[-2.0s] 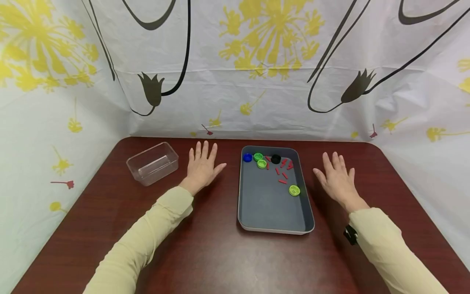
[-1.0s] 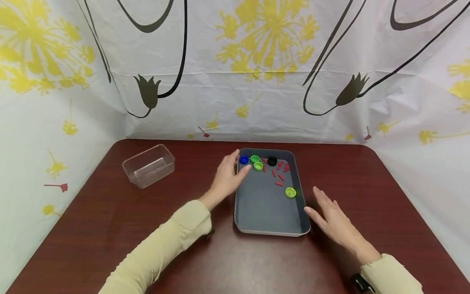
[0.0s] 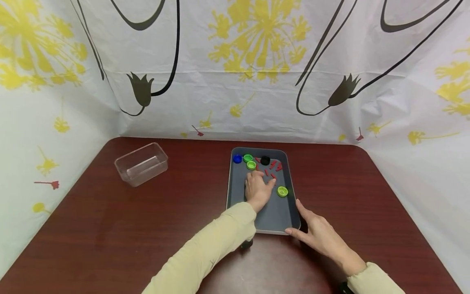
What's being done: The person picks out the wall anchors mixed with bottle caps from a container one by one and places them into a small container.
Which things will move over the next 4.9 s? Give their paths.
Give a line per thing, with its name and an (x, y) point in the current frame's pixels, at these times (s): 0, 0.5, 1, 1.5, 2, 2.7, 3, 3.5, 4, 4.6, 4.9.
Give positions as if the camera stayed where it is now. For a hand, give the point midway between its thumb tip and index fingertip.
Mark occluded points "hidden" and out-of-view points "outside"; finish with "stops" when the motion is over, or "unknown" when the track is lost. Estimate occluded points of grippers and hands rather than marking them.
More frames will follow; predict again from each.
red wall anchor: (272, 184) (272, 184) (272, 184) (272, 184) (272, 184) (272, 184) (272, 184) (272, 183) (272, 184) (270, 178) (271, 170)

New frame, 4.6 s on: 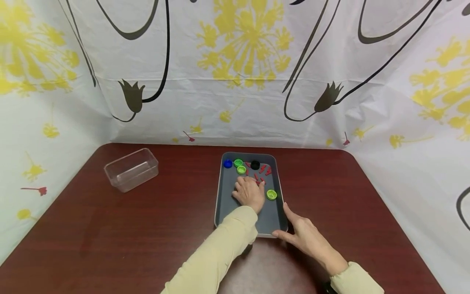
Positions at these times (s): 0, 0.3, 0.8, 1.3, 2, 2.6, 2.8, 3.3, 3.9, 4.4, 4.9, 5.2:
red wall anchor: (259, 181) (260, 173) (235, 160) (196, 156) (147, 154) (139, 165) (138, 166) (136, 171) (133, 176) stops
left hand: (264, 182) (267, 173) (244, 161) (203, 156) (157, 153) (147, 163) (147, 164) (149, 162) (210, 156) (246, 163) (251, 170) (252, 170)

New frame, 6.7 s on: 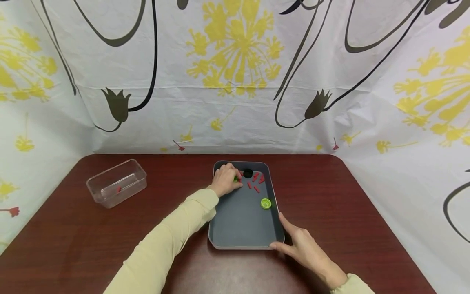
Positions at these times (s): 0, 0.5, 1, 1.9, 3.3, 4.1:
red wall anchor: (240, 180) (241, 175) (228, 170) (150, 162) (142, 185) (142, 185)
left hand: (246, 182) (246, 177) (234, 171) (155, 163) (206, 162) (253, 169)

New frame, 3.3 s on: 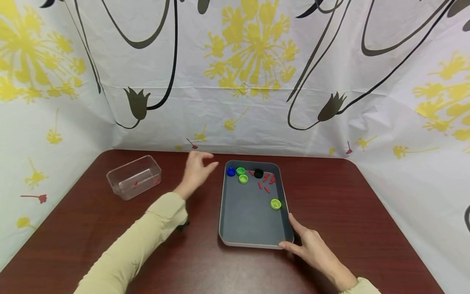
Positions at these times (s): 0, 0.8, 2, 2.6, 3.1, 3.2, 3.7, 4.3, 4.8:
red wall anchor: (259, 185) (259, 185) (259, 185) (260, 185) (259, 184) (259, 183) (263, 178) (247, 168) (204, 161)
left hand: (219, 160) (264, 169) (266, 187) (266, 188) (264, 186) (265, 185) (269, 179) (252, 170) (209, 163)

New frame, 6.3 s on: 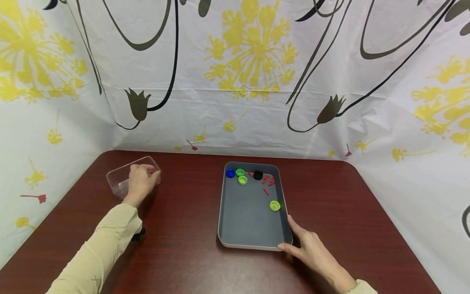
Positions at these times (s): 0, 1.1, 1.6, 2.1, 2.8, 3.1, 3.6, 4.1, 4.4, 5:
red wall anchor: (266, 191) (266, 191) (266, 191) (266, 191) (266, 191) (266, 190) (266, 182) (246, 172) (237, 169) (217, 166)
left hand: (160, 170) (263, 174) (270, 185) (271, 191) (270, 190) (270, 190) (271, 184) (253, 173) (243, 170) (222, 168)

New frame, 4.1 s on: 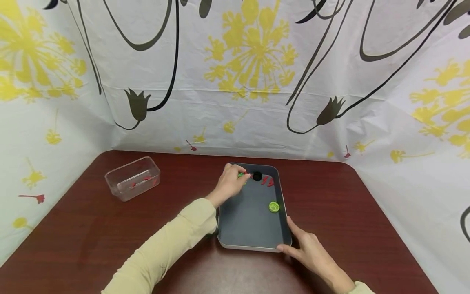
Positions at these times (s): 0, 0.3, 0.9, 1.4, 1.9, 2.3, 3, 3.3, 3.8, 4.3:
red wall anchor: (246, 173) (237, 170) (217, 167) (187, 164) (158, 165) (147, 169) (143, 181) (141, 188) stops
left hand: (252, 174) (243, 171) (222, 169) (192, 165) (163, 164) (153, 168) (153, 169) (183, 163) (232, 160) (258, 164)

